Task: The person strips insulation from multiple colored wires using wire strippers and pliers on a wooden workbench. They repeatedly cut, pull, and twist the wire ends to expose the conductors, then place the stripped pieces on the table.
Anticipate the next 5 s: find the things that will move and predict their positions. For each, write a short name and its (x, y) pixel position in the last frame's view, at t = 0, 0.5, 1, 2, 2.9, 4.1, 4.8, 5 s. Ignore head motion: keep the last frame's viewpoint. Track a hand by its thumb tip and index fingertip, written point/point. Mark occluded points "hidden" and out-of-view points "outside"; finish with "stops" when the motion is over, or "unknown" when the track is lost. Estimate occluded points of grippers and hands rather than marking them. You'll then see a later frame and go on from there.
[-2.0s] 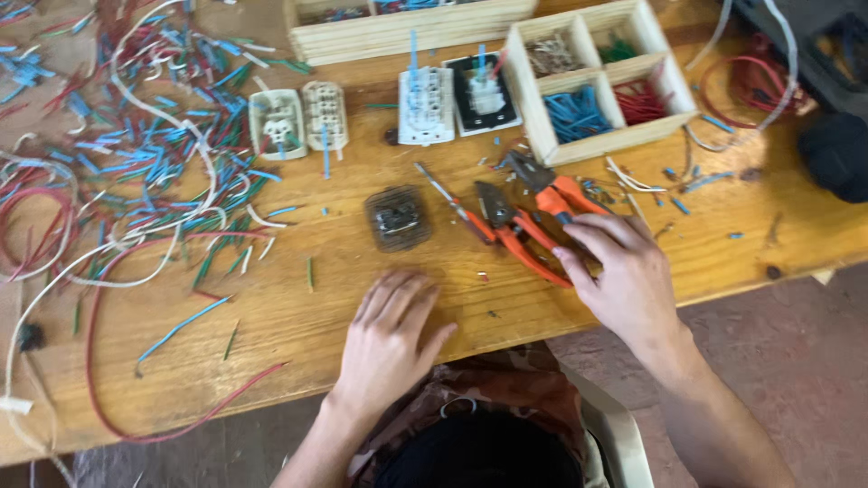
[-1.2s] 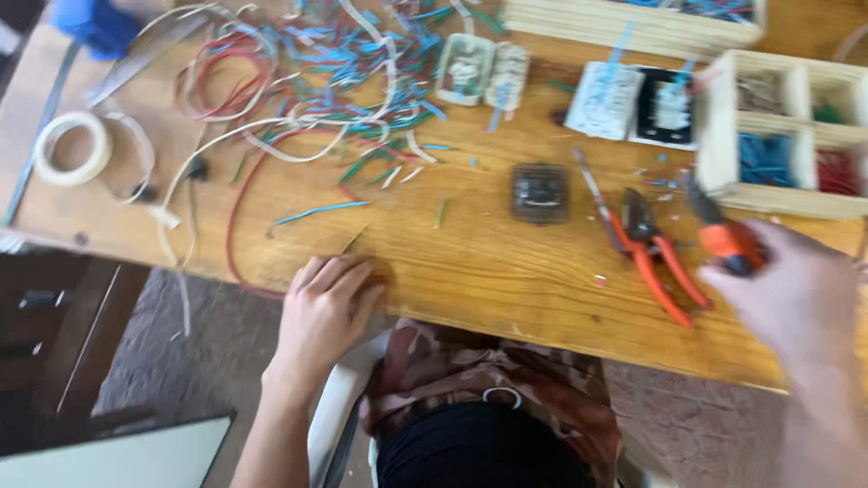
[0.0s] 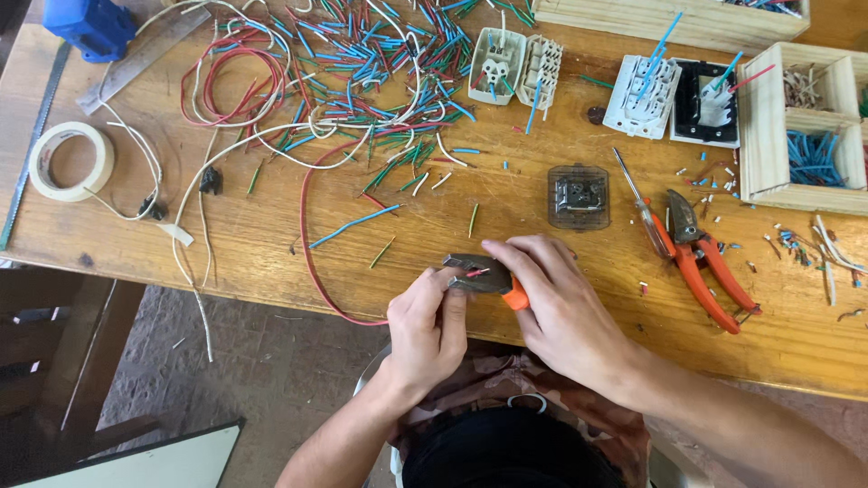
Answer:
orange and grey combination pliers: (505, 285) (508, 281) (513, 281) (509, 277) (521, 257) (727, 234) (737, 221) (742, 220)
long red wire: (305, 251) (308, 248) (310, 246) (309, 246) (301, 243) (306, 232) (318, 232) (318, 235)
left hand: (458, 280)/(473, 279) (460, 282)/(472, 297) (462, 284)/(473, 288) (462, 280)/(474, 293) (454, 256)/(469, 244) (504, 262)/(512, 250) (531, 266)/(540, 255) (528, 264)/(538, 253)
right hand: (519, 294)/(484, 249) (512, 294)/(497, 232) (516, 297)/(506, 229) (520, 297)/(513, 235) (526, 283)/(527, 259) (702, 250)/(674, 255) (725, 246)/(762, 217) (714, 249)/(748, 232)

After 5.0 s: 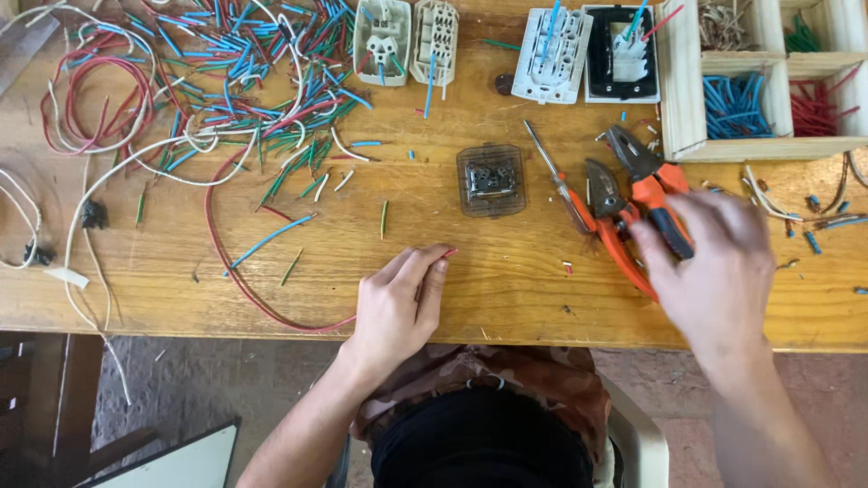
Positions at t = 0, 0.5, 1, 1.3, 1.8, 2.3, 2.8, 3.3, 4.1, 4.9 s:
orange-handled pruning shears: (617, 228) (626, 217) (565, 250) (531, 258) (512, 293) (511, 292) (471, 298) (457, 298) (441, 296) (415, 308)
long red wire: (221, 258) (221, 251) (216, 253) (215, 259) (213, 258) (213, 256) (212, 260) (202, 269) (196, 267) (183, 280)
left hand: (438, 265)/(449, 250) (443, 265)/(455, 249) (444, 258)/(457, 242) (437, 257)/(447, 240) (435, 256)/(446, 238) (435, 255)/(445, 240) (426, 264)/(432, 261) (411, 262)/(420, 260) (403, 259)/(409, 266) (382, 308)/(392, 309)
right hand: (636, 220)/(668, 199) (620, 259)/(658, 214) (559, 282)/(558, 254) (550, 283)/(547, 208) (522, 332)/(506, 245) (516, 309)/(513, 249) (489, 307)/(473, 270) (472, 304)/(460, 271) (454, 304)/(445, 263) (431, 279)/(417, 264)

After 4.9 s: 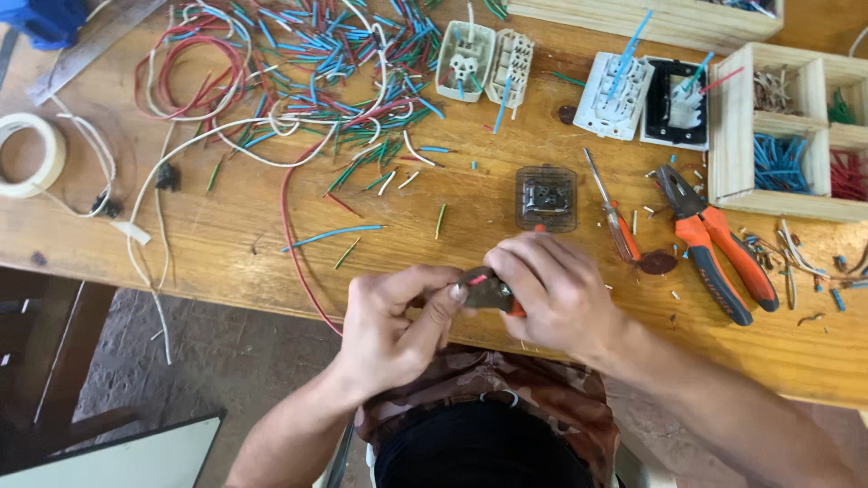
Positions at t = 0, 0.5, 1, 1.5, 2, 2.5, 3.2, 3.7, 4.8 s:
orange-handled pruning shears: (505, 290) (478, 268) (486, 276) (481, 294) (475, 294) (479, 267) (458, 267) (471, 262) (610, 179)
long red wire: (287, 237) (266, 265) (272, 264) (275, 265) (289, 264) (293, 255) (298, 263) (300, 256) (316, 222)
left hand: (459, 291)/(467, 294) (429, 309)/(438, 312) (429, 299)/(442, 293) (435, 339)/(439, 353) (438, 344)/(445, 360) (417, 283)/(419, 271) (416, 317)/(425, 338) (417, 294)/(422, 315) (474, 248)/(479, 246)
right hand: (498, 275)/(487, 259) (462, 298)/(447, 248) (480, 254)/(452, 249) (460, 284)/(446, 272) (447, 291)/(429, 278) (461, 256)/(448, 243) (419, 254)/(408, 254) (438, 255)/(424, 249) (567, 201)/(582, 163)

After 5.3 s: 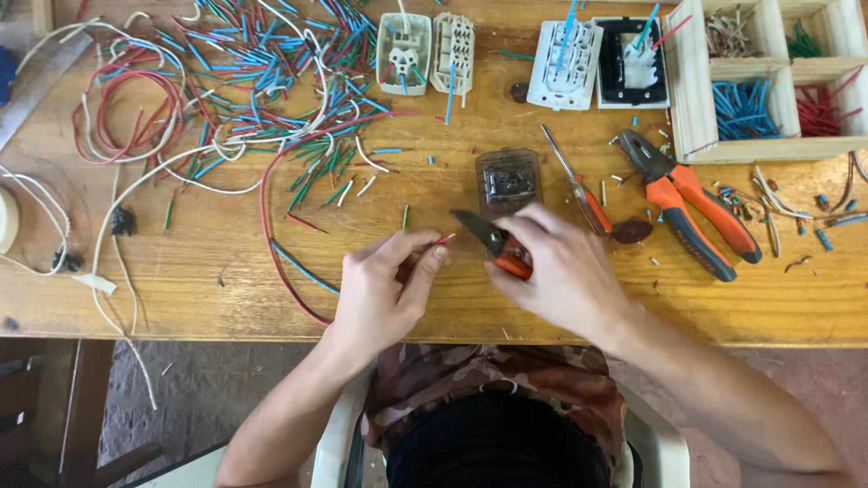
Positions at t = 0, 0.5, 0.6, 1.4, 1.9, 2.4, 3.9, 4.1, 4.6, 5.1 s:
orange and grey combination pliers: (675, 190) (675, 190) (675, 190) (675, 190) (676, 189) (670, 193) (613, 255) (617, 227) (611, 238) (608, 240)
long red wire: (267, 224) (275, 234) (276, 235) (288, 201) (312, 185) (357, 183) (323, 202) stops
left hand: (441, 248)/(445, 246) (482, 273)/(491, 274) (486, 276)/(494, 275) (482, 268)/(491, 262) (514, 260)/(518, 253) (540, 244)/(546, 243) (513, 261)/(515, 255) (511, 257)/(515, 258) (510, 265)/(507, 275) (506, 265)/(511, 255)
right hand: (495, 273)/(498, 230) (501, 273)/(488, 261) (504, 269)/(493, 269) (523, 273)/(512, 280) (656, 235)/(691, 186) (673, 232)/(702, 170) (656, 259)/(614, 238) (666, 221)/(624, 179) (643, 192)/(625, 197) (654, 247)/(611, 219)

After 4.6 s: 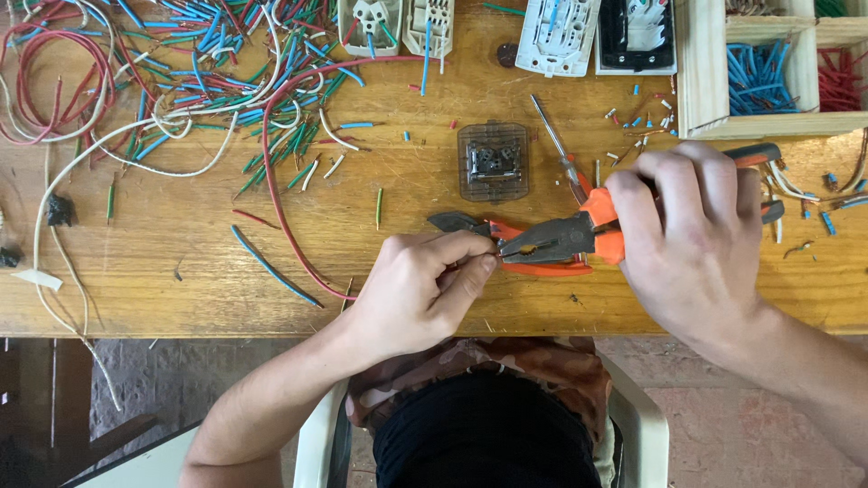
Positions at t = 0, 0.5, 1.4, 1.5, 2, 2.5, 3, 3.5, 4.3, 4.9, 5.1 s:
orange and grey combination pliers: (604, 228) (601, 225) (593, 223) (595, 219) (595, 213) (587, 220) (595, 244) (579, 212) (579, 219) (576, 215) (569, 216)
left hand: (490, 261)/(487, 272) (485, 262)/(491, 251) (484, 264)/(477, 277) (482, 258)/(485, 256) (476, 259)/(483, 257) (480, 268)/(476, 293) (482, 261)/(481, 253) (472, 263)/(475, 284) (469, 257)/(464, 278) (470, 258)/(470, 281) (468, 260)/(467, 286)
right hand: (642, 177)/(621, 183) (650, 235)/(604, 203) (635, 166)/(617, 177) (640, 164)/(616, 172) (645, 207)/(605, 172) (616, 154)/(609, 172) (652, 234)/(626, 241) (600, 153)/(596, 152) (608, 165)/(597, 170) (585, 170)/(589, 163) (579, 160)/(585, 164)

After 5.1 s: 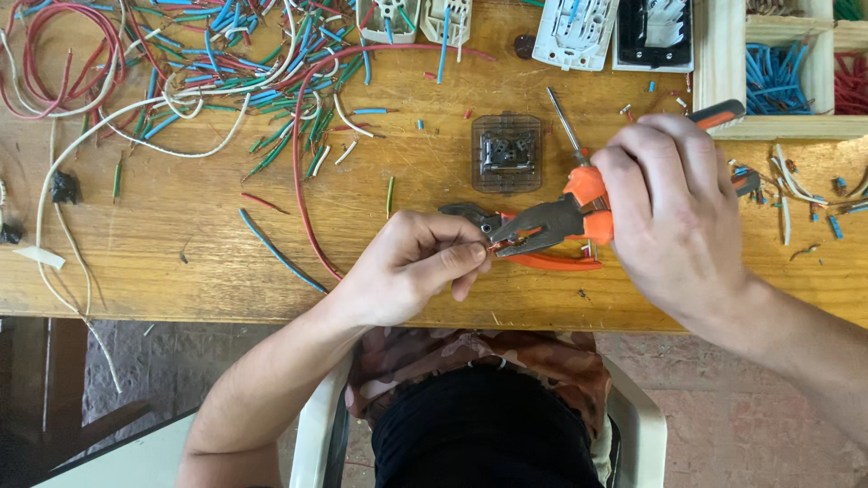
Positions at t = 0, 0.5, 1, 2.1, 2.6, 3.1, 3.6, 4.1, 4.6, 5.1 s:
orange and grey combination pliers: (590, 209) (595, 237) (597, 207) (595, 218) (592, 209) (591, 210) (590, 229) (581, 208) (581, 211) (584, 238)
long red wire: (296, 180) (292, 181) (296, 181) (290, 186) (300, 186) (300, 188) (286, 184) (292, 190) (282, 189) (278, 187)
left hand: (484, 251)/(482, 277) (485, 256)/(492, 244) (484, 254)/(484, 279) (481, 254)/(480, 261) (476, 259)/(477, 285) (476, 256)/(473, 284) (480, 256)/(483, 246) (472, 256)/(478, 276) (465, 251)/(467, 264) (467, 244)/(471, 229)
right hand: (600, 154)/(606, 158) (643, 241)/(607, 229) (625, 140)/(617, 148) (642, 220)/(600, 185) (640, 135)/(616, 150) (646, 132)/(619, 157) (642, 237)/(604, 215) (601, 143)/(597, 155) (593, 163)/(597, 174) (629, 247)/(613, 242)

